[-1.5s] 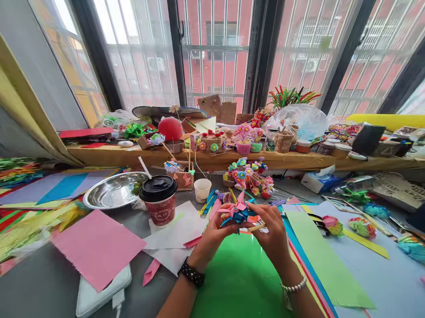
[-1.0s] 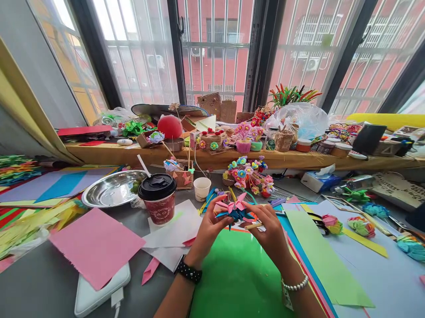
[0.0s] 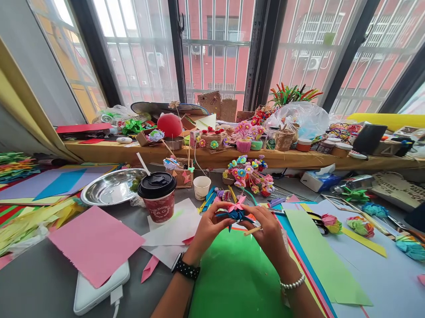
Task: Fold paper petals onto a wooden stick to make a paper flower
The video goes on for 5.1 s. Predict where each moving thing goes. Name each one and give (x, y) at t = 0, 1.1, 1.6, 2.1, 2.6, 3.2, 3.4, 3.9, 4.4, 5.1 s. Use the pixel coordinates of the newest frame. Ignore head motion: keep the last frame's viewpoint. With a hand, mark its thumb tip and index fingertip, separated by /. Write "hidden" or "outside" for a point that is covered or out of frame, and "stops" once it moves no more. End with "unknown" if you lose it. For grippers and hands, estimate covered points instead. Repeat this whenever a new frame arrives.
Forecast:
pink and blue folded paper flower: (236, 211) (234, 208) (230, 207) (237, 214) (239, 213) (240, 214) (241, 213) (238, 219) (237, 228) (238, 239)
left hand: (235, 220)/(232, 207) (225, 207)/(227, 200) (223, 204)/(225, 206) (245, 232)/(243, 214) (234, 221)/(238, 212) (237, 222)/(238, 213) (237, 221)/(238, 212) (235, 221)/(238, 217) (237, 225)/(237, 223) (240, 230)/(236, 227)
right hand: (241, 221)/(240, 207) (244, 216)/(241, 210) (244, 218)/(239, 211) (248, 215)/(245, 216) (243, 218)/(241, 209) (246, 218)/(240, 210) (246, 218)/(240, 211) (244, 218)/(239, 212) (240, 220)/(244, 225) (242, 225)/(244, 230)

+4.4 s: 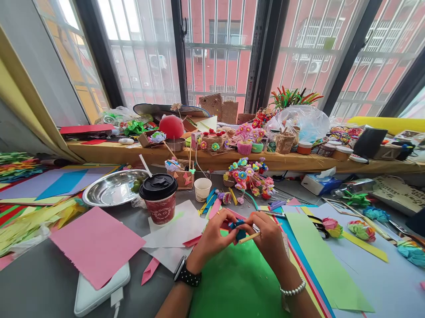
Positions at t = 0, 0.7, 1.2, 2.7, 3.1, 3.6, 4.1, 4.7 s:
pink and blue folded paper flower: (238, 231) (239, 243) (237, 239) (235, 241) (236, 241) (240, 235) (239, 222) (237, 223)
thin wooden stick: (250, 238) (257, 239) (251, 240) (248, 239) (244, 236) (250, 230) (256, 225) (254, 224)
left hand: (238, 228)/(238, 226) (241, 233)/(237, 230) (240, 230)/(234, 225) (233, 231)/(233, 227) (231, 231)/(232, 227) (240, 227)/(238, 216) stops
right hand: (241, 223)/(245, 228) (243, 228)/(245, 233) (242, 227)/(242, 231) (243, 231)/(239, 231) (243, 232)/(240, 233) (246, 223)/(242, 224) (249, 220)/(245, 210) (250, 221)/(245, 217)

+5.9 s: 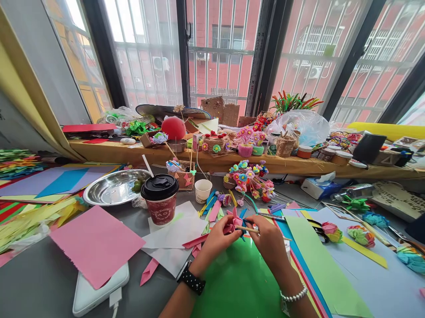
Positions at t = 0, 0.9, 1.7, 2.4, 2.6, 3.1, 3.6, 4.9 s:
pink and blue folded paper flower: (236, 224) (237, 225) (235, 235) (234, 234) (236, 237) (232, 232) (232, 235) (237, 228)
thin wooden stick: (249, 230) (252, 224) (250, 231) (256, 235) (255, 235) (251, 237) (249, 228) (252, 223)
left hand: (242, 232)/(238, 220) (243, 234)/(238, 217) (237, 222)/(236, 218) (235, 220)/(236, 222) (237, 224)/(236, 225) (236, 223)/(235, 225) (236, 223)/(236, 225) (247, 243)/(244, 220)
right hand: (250, 223)/(245, 221) (252, 225)/(244, 221) (245, 228)/(236, 225) (245, 226)/(239, 225) (244, 227)/(239, 226) (244, 228)/(238, 228) (243, 229)/(236, 225) (251, 225)/(242, 222)

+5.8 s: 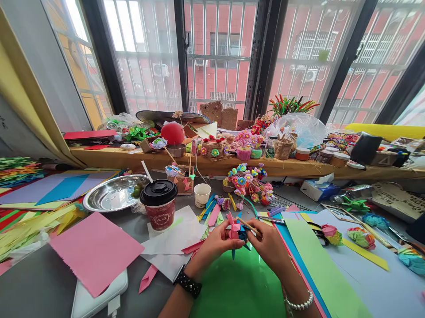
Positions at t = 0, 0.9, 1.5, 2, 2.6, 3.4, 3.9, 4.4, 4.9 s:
pink and blue folded paper flower: (236, 231) (236, 232) (233, 221) (232, 220) (229, 216) (235, 222) (235, 212) (224, 214) (229, 219)
thin wooden stick: (250, 227) (249, 227) (250, 230) (241, 237) (242, 235) (255, 225) (256, 228) (245, 230) (259, 235)
left hand: (245, 244)/(242, 224) (246, 244)/(243, 226) (239, 228)/(238, 216) (238, 225)/(237, 216) (233, 224)/(230, 207) (232, 225)/(230, 208) (241, 231)/(240, 216) (231, 220)/(227, 213) (236, 229)/(234, 220)
right hand: (249, 231)/(240, 229) (250, 232)/(241, 228) (251, 230)/(240, 213) (247, 235)/(233, 213) (248, 234)/(233, 214) (249, 225)/(246, 226) (248, 221)/(249, 227) (239, 230)/(235, 224) (241, 232)/(243, 233)

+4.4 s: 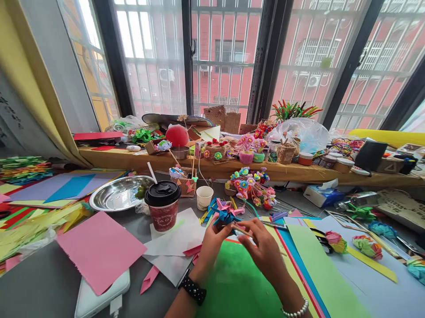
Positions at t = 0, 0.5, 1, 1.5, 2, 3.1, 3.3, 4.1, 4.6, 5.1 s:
pink and blue folded paper flower: (226, 216) (232, 222) (235, 228) (233, 229) (241, 234) (238, 236) (240, 239) (238, 233) stops
thin wooden stick: (247, 233) (261, 239) (264, 239) (266, 243) (268, 240) (270, 240) (270, 243) (269, 248) (269, 248) (274, 246)
left hand: (234, 223)/(229, 216) (239, 233)/(236, 224) (242, 237)/(239, 226) (244, 241)/(236, 224) (238, 237)/(240, 231) (234, 232)/(237, 233) (234, 233)/(238, 234) (238, 236)/(242, 237) (237, 236)/(242, 238) (237, 237)/(238, 237)
right hand: (241, 234)/(237, 227) (243, 235)/(245, 237) (246, 234)/(244, 235) (244, 237)/(244, 238) (244, 234)/(243, 235) (240, 234)/(237, 234) (240, 233)/(239, 236) (242, 234)/(242, 241) stops

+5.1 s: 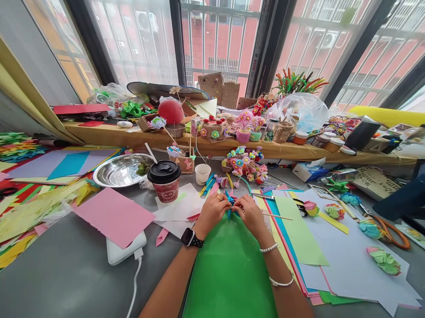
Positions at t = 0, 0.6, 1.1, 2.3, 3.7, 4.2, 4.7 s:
pink and blue folded paper flower: (230, 203) (230, 200) (231, 200) (227, 199) (225, 199) (229, 196) (229, 194)
thin wooden stick: (260, 213) (260, 212) (261, 211) (251, 210) (246, 206) stops
left hand: (230, 207)/(231, 207) (230, 206)/(232, 207) (229, 206)/(232, 207) (223, 194)/(230, 190) (220, 194)/(230, 188) (218, 192)/(226, 182) (229, 204)/(226, 186)
right hand: (234, 206)/(233, 209) (235, 206)/(235, 209) (234, 206)/(234, 208) (233, 205)/(233, 206) (236, 205)/(239, 199) (243, 200)/(239, 201) (240, 201)/(237, 198)

